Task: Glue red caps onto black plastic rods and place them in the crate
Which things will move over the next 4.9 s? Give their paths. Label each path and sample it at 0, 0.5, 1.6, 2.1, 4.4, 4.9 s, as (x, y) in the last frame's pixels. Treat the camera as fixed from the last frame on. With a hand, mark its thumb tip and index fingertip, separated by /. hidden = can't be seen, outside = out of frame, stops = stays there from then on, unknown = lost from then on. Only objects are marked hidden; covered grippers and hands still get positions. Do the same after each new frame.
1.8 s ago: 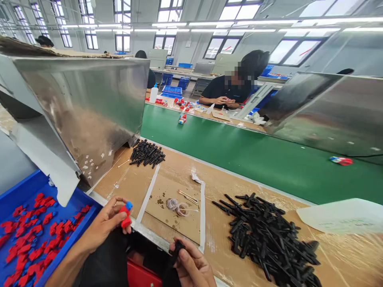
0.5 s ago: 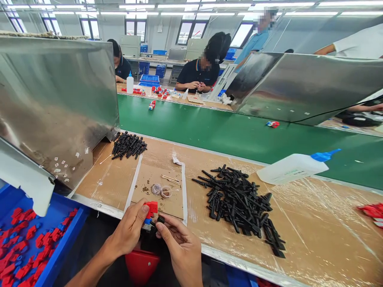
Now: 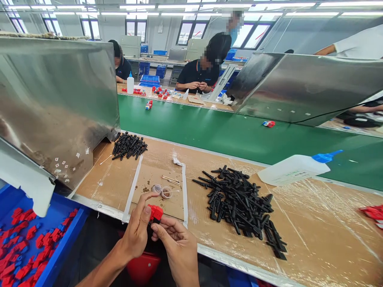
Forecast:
red cap with blue joint: (155, 214) (162, 226) (180, 234) (167, 216) outside hidden
black plastic rod: (153, 228) (148, 245) (170, 240) (159, 228) outside hidden
left hand: (147, 203)/(156, 194) (157, 216)/(163, 192) (170, 243)/(178, 224) (159, 222)/(170, 236) unknown
right hand: (154, 222)/(156, 220) (160, 245)/(157, 215) (171, 244)/(178, 222) (180, 225)/(174, 212) outside (293, 254)/(308, 251)

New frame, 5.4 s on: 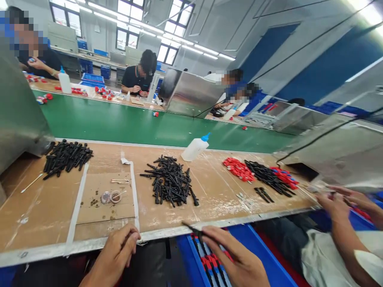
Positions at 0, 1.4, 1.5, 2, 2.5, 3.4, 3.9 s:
black plastic rod: (195, 231) (104, 217) stops
cotton swab: (121, 193) (127, 194) (128, 194) (129, 197) (123, 206) stops
left hand: (138, 232)/(139, 248) (105, 211)/(111, 217) stops
right hand: (203, 240)/(199, 230) (128, 194)/(130, 192) (129, 194)/(130, 192) (129, 195)/(131, 194) (122, 203)/(123, 201) (120, 208)/(120, 205) (121, 209)/(120, 205)

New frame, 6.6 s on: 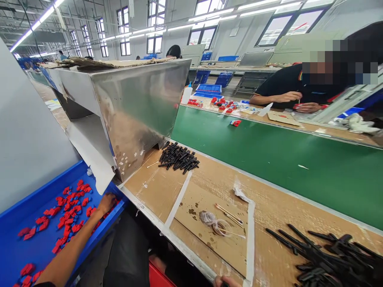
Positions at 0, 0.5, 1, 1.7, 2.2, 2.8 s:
black plastic rod: hidden hidden (199, 279) (220, 270) (220, 272) hidden
red cap with blue joint: hidden hidden (120, 212) (206, 243) (208, 246) outside
left hand: (119, 196)/(119, 195) (115, 195)/(115, 194) (120, 215)/(122, 203) (206, 242)/(211, 240) (211, 246)/(215, 244) outside/(233, 254)

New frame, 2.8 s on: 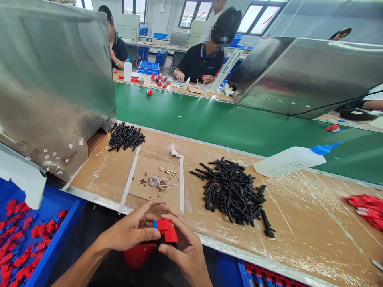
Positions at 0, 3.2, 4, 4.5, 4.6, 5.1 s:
black plastic rod: (267, 224) (267, 224) (165, 218) (154, 207) stops
left hand: (161, 237)/(166, 205) (182, 232)/(182, 228) (172, 216)/(179, 219) (160, 197)/(164, 206) (160, 197)/(164, 206) (156, 195)/(161, 202)
right hand: (161, 249)/(160, 218) (290, 245)/(291, 238) (187, 208)/(181, 204) (170, 185)/(167, 184) (171, 185)/(169, 183) (178, 186)/(177, 183)

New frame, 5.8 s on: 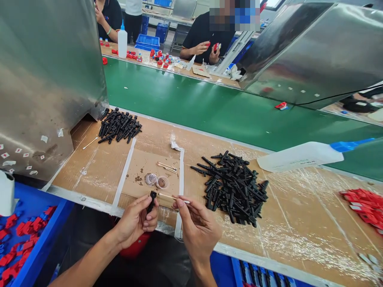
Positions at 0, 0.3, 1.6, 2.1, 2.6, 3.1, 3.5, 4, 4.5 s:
cotton swab: (174, 199) (169, 199) (169, 201) (168, 201) (168, 202) (167, 201) (172, 198) (170, 181) (168, 183)
black plastic rod: (151, 203) (151, 204) (152, 203) (152, 203) (152, 203) (152, 203) (152, 203) (147, 200) (145, 198)
right hand: (179, 202)/(179, 197) (173, 203)/(173, 198) (171, 208)/(172, 201) (171, 209)/(172, 202) (170, 208)/(171, 203) (169, 207)/(171, 203) (177, 201)/(179, 199) (176, 183)/(178, 176) (198, 164)/(194, 163)

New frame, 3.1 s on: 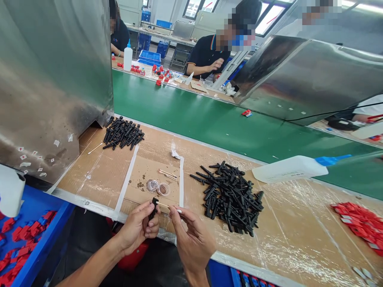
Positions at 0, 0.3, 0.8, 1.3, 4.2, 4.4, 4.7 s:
cotton swab: (169, 207) (174, 204) (171, 187) stops
black plastic rod: (153, 210) (152, 210) (152, 209) (153, 210) hidden hidden (141, 240)
black plastic rod: hidden hidden hidden (199, 174) (202, 221) stops
red cap with blue joint: hidden hidden hidden hidden (98, 227) (109, 222) (129, 210)
left hand: (155, 204)/(158, 212) (154, 204)/(157, 211) (155, 204)/(157, 211) (154, 204)/(157, 210) (91, 229)/(101, 218) (99, 219)/(112, 216) (125, 215)/(129, 199)
right hand: (171, 213)/(173, 209) (179, 207)/(181, 205) (177, 190)/(180, 184) (198, 173)/(194, 171) unknown

